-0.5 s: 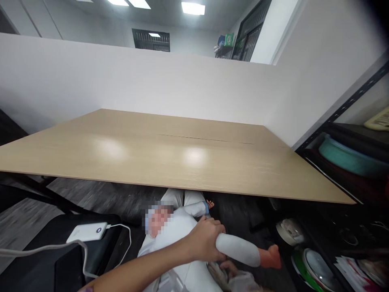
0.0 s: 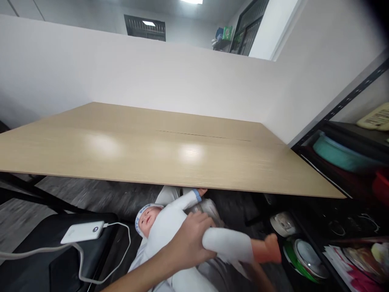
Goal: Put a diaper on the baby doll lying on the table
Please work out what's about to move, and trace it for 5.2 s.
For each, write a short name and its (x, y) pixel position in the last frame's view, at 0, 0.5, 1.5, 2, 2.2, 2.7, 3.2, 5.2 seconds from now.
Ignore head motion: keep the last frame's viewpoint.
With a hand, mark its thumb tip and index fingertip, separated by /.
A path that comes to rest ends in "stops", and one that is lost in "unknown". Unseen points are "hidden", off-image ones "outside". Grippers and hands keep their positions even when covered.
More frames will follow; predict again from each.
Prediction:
baby doll in white outfit: (173, 243) (180, 246) (179, 252) (202, 202) (199, 192) (192, 157) (192, 135) (191, 130)
white diaper with orange print: hidden (195, 198) hidden hidden hidden (192, 199) hidden (202, 228)
left hand: (215, 252)/(214, 238) (218, 280)/(217, 253) unknown

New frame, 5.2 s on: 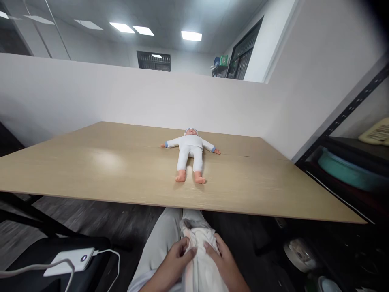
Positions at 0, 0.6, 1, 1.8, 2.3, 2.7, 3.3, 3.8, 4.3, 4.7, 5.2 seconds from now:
baby doll in white outfit: (191, 148) (191, 148) (191, 148) (191, 148) (191, 145) (189, 137) (188, 135) (189, 141) (189, 146) (190, 145) (190, 154)
white diaper with orange print: (199, 260) (190, 230) (188, 226) (187, 209) (188, 203) (189, 194) (189, 166) (188, 162) stops
left hand: (199, 248)/(199, 251) (182, 225)/(182, 230) (182, 230)/(182, 237) (174, 170)/(188, 162) (193, 173)/(200, 171) (197, 147)/(203, 142) (195, 138)/(200, 131) (195, 153)/(200, 146) (172, 170)/(181, 161) (170, 168)/(182, 161) (175, 162)/(182, 161)

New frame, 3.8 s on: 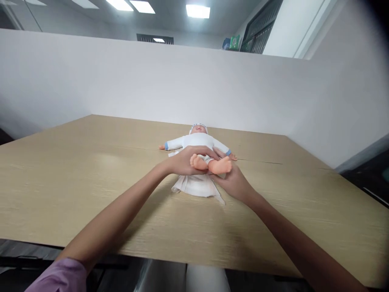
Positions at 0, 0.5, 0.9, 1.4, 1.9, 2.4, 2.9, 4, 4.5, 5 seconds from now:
baby doll in white outfit: (199, 148) (198, 152) (198, 151) (199, 163) stops
white diaper with orange print: (198, 180) (197, 179) (197, 179) (197, 179) (200, 167) (199, 152) (199, 167) (200, 171) (199, 172) (198, 168)
left hand: (210, 172)/(220, 160) (173, 190)/(186, 177) (170, 188)/(188, 177) (177, 180)/(188, 178) (189, 167)/(186, 169) (195, 136)/(194, 140) (187, 149)/(185, 151) (218, 170)/(215, 158) (214, 168)/(213, 154) (178, 161)/(176, 156)
right hand: (210, 172)/(210, 153) (228, 190)/(212, 185) (226, 184)/(212, 182) (208, 197)/(203, 178) (217, 168)/(211, 169) (210, 141)/(208, 145) (216, 157)/(217, 154) (221, 156)/(224, 163) (212, 158)/(212, 156) (214, 170)/(208, 156)

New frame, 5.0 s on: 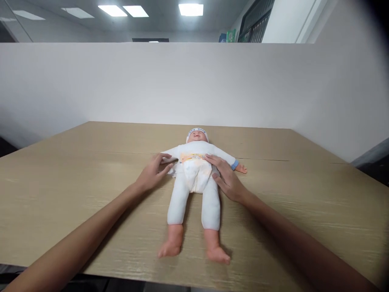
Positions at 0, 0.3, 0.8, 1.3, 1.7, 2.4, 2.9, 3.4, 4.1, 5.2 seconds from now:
left hand: (173, 165)/(172, 160) (169, 171)/(163, 172) (169, 160)/(162, 168) (185, 149)/(184, 158) (187, 158)/(181, 156) (196, 190)/(185, 190) (193, 190)/(188, 190) (193, 190)/(187, 191) (191, 188)/(178, 177) (187, 180)/(184, 183)
right hand: (212, 174)/(205, 159) (190, 165)/(191, 158) (182, 163)/(191, 163) (185, 156)/(193, 162) (195, 156)/(198, 157) (203, 193)/(208, 198) (200, 199)/(202, 193) (198, 198)/(203, 193) (207, 188)/(214, 185) (209, 185)/(210, 186)

